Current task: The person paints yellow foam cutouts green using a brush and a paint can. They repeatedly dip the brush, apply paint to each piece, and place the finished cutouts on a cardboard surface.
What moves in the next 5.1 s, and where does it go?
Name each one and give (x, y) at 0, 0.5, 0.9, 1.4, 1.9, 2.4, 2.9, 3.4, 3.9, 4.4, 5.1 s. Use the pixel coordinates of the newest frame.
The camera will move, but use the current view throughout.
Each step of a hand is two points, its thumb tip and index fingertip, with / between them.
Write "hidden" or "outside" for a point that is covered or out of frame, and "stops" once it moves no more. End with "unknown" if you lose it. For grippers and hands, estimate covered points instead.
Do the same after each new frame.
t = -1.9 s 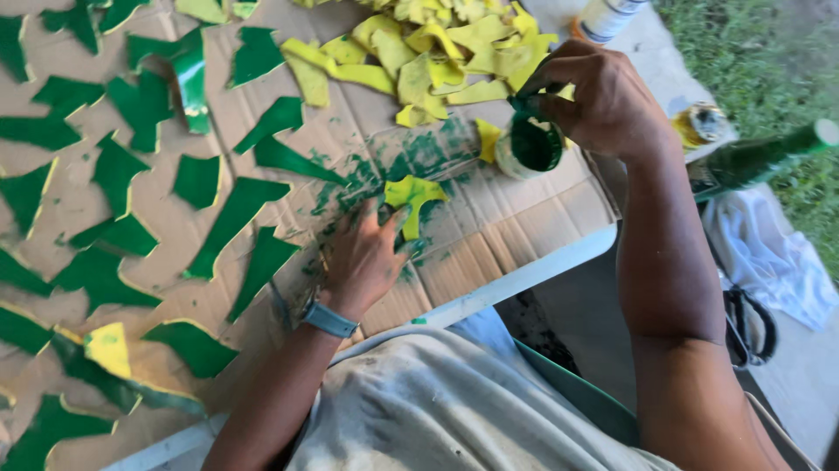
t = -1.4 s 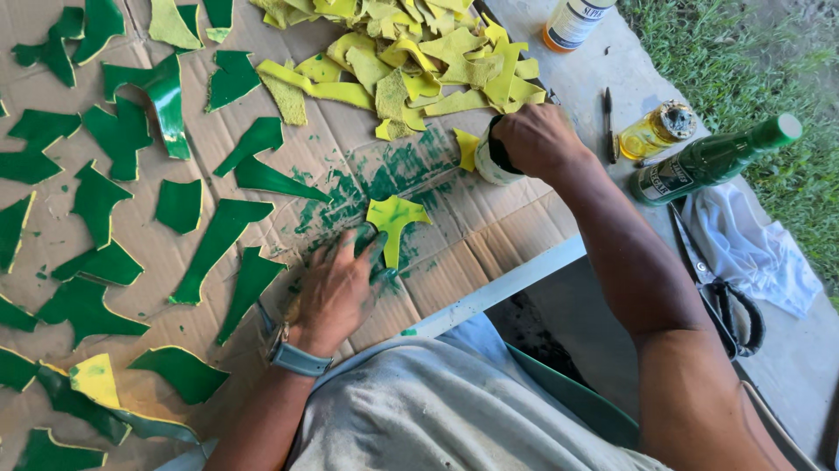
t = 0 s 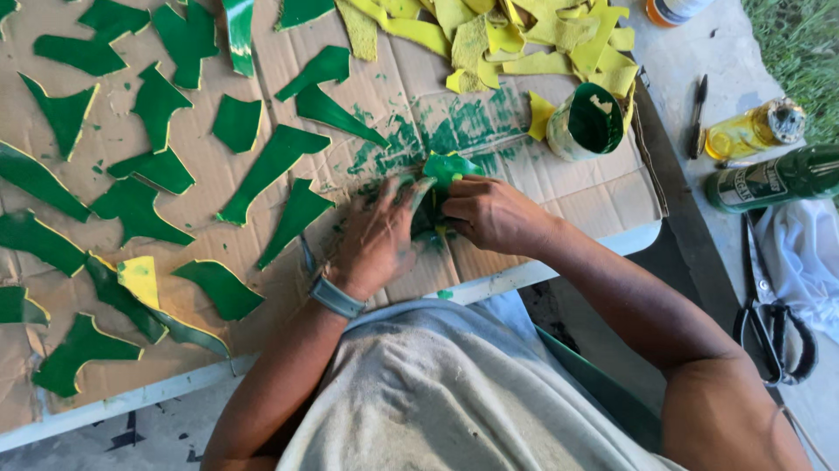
green paint-soaked sponge brush: (439, 209) (442, 213) (440, 175) (474, 161) (474, 163) (450, 166) (446, 147) (467, 194) (462, 211) (427, 157) (463, 216)
T-shaped foam cutout: (447, 174) (447, 177) (444, 198) (443, 179) (443, 176) (440, 174) (458, 177) (462, 172) (453, 167) (442, 187) (451, 171)
left hand: (420, 243)/(419, 185) (408, 232)/(417, 194) (421, 240)/(417, 194) (423, 242)/(415, 193) (423, 242)/(417, 193) (451, 229)/(422, 179) (478, 222)/(436, 171) (450, 240)/(437, 167) (437, 235)/(416, 155) (442, 228)/(404, 150) (429, 234)/(419, 165)
right hand: (456, 216)/(456, 207) (454, 220)/(461, 212) (452, 167)/(453, 163) (490, 173)/(480, 163) (475, 175)/(479, 176) (464, 176)/(463, 167) (460, 162)/(456, 155) (484, 211)/(481, 202) (472, 220)/(472, 211) (443, 165)/(433, 156) (474, 218)/(473, 207)

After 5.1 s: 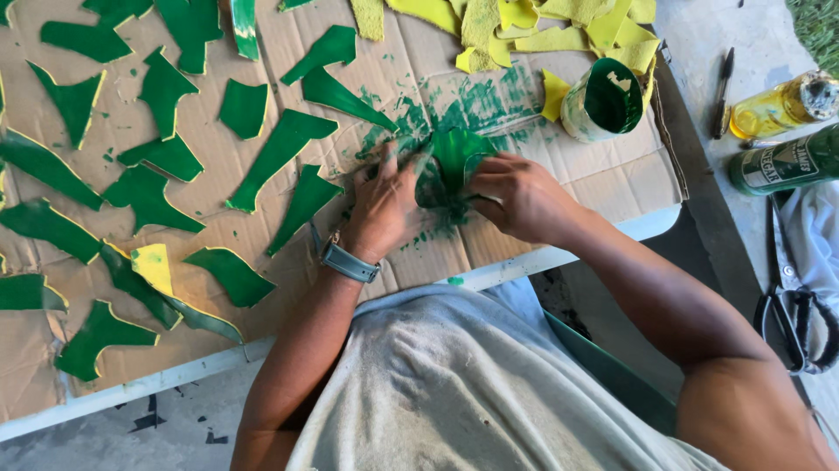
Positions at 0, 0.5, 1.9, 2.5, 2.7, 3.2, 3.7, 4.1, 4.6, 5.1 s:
green paint-soaked sponge brush: (465, 200) (495, 125) (451, 145) (438, 134) (459, 135) (477, 144) (511, 128) (513, 127) (500, 144) (499, 152)
T-shaped foam cutout: (455, 153) (458, 157) (451, 171) (447, 164) (449, 159) (451, 151) (447, 152) (462, 123) (410, 74) (399, 83)
left hand: (432, 218)/(422, 147) (449, 216)/(416, 142) (436, 222)/(429, 149) (444, 213)/(413, 134) (444, 213)/(411, 134) (441, 216)/(414, 138) (460, 209)/(424, 112) (464, 149)/(429, 59) (421, 97)/(373, 18) (512, 26)/outside
right hand: (477, 202)/(475, 191) (490, 131)/(488, 123) (468, 162)/(465, 154) (455, 144)/(443, 133) (460, 149)/(455, 141) (488, 144)/(483, 135) (510, 136)/(517, 131) (515, 139)/(519, 137) (505, 152)/(507, 146) (506, 162)/(507, 160)

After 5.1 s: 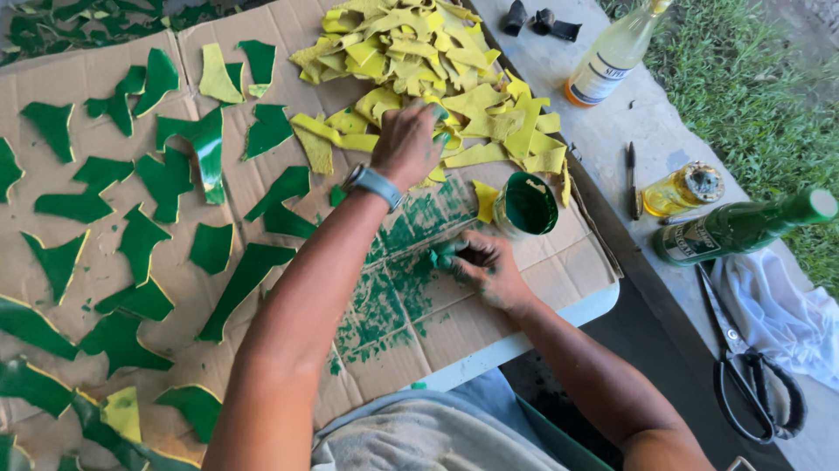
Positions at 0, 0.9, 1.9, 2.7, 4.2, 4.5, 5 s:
green paint-soaked sponge brush: (443, 254) (487, 254) (447, 232) (437, 233) (435, 234) (435, 235) (436, 228)
forked foam cutout: hidden (412, 81) (459, 292) (467, 290) (465, 296) stops
left hand: (441, 144)/(438, 111) (415, 87)/(410, 74) (442, 334)/(446, 295) (466, 339)/(469, 298) (494, 373)/(501, 332) (481, 357)/(472, 328) (444, 331)/(452, 300)
right hand: (451, 262)/(452, 260) (495, 254)/(490, 251) (453, 227)/(451, 226) (442, 235)/(439, 235) stops

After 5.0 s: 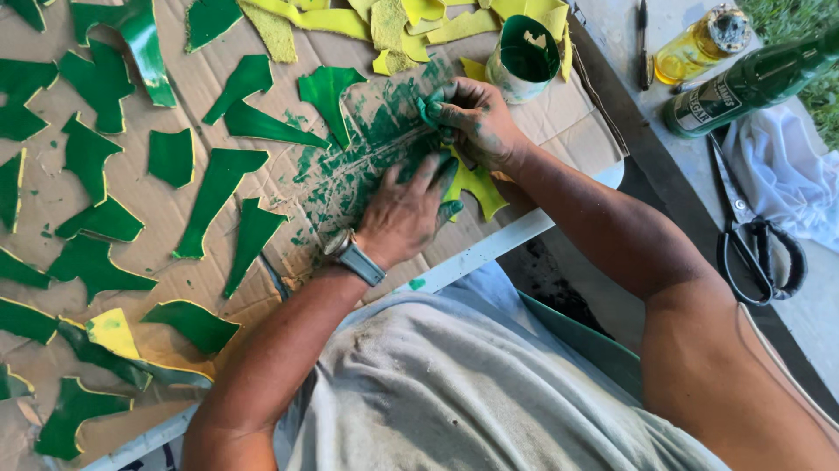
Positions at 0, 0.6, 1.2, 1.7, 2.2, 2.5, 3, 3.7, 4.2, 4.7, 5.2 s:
green paint-soaked sponge brush: (431, 109) (429, 110) (438, 118) (532, 33) (516, 53) (470, 83) (398, 128) (371, 156) (410, 143) (401, 186) (373, 153)
forked foam cutout: (472, 184) (471, 192) (471, 192) (492, 208) (441, 183) (396, 161) (389, 153) (386, 172) (392, 155) (386, 156) (393, 173)
left hand: (446, 217)/(453, 186) (432, 237)/(424, 208) (449, 224)/(429, 192) (471, 233)/(475, 227) (414, 193)/(413, 177) (375, 183)/(367, 143) (373, 216)/(370, 193) (367, 226)/(369, 197) (359, 229)/(366, 198) (363, 233)/(365, 201) (366, 234)/(370, 201)
right hand: (435, 112)/(435, 111) (434, 114)/(433, 114) (441, 116)/(436, 116) (548, 37)/(544, 31) (540, 50)/(529, 38) (523, 49)/(518, 55) (408, 140)/(405, 136) (382, 158)/(377, 152) (418, 166)/(409, 155) (410, 183)/(410, 174) (382, 147)/(379, 137)

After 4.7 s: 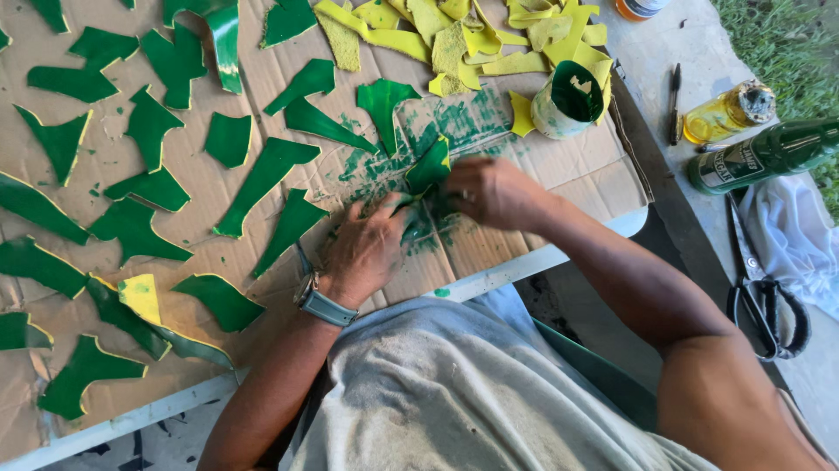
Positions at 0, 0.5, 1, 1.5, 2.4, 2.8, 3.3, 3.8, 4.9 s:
green paint-soaked sponge brush: (444, 199) (421, 165) (415, 181) (410, 177) (448, 160) (463, 167) (458, 226) (475, 149) (440, 133)
forked foam cutout: (431, 170) (436, 186) (429, 164) (427, 195) (436, 174) stops
right hand: (454, 197)/(455, 189) (430, 161)/(428, 151) (426, 195)/(431, 188) (422, 165)/(422, 161) (453, 168)/(457, 163) (466, 177)/(465, 170) (480, 223)/(470, 214) (472, 179)/(473, 170) (448, 151)/(446, 144)

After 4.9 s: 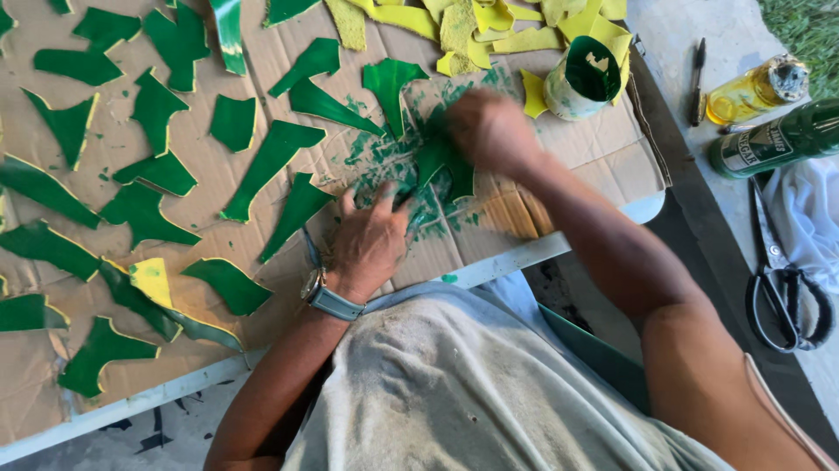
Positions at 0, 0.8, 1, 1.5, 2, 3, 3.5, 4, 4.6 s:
green paint-soaked sponge brush: (443, 123) (506, 131) (502, 137) (584, 110) (623, 83) (641, 75) (647, 94) (625, 89) (544, 60)
forked foam cutout: (442, 161) (396, 178) (365, 166) (375, 160) stops
long tapered yellow foam cutout: hidden hidden hidden hidden hidden (519, 24) (512, 78) (488, 186) (488, 186)
open can of green paint: (585, 77) (585, 77) (585, 77) (585, 77) (585, 77) (585, 77) (585, 77) (585, 77) (501, 58)
left hand: (406, 235)/(412, 204) (384, 193)/(368, 169) (341, 182)/(325, 155) (429, 94)/(428, 61) (494, 37)/(499, 16) outside (463, 20)/(473, 17) (505, 149)/(495, 87) (507, 87)/(488, 32)
right hand: (452, 141)/(449, 134) (506, 143)/(506, 129) (507, 148)/(506, 134) (584, 123)/(588, 110) (624, 92)/(633, 81) (636, 89)/(643, 80) (650, 98)/(653, 92) (637, 87)/(634, 81) (548, 51)/(549, 49)

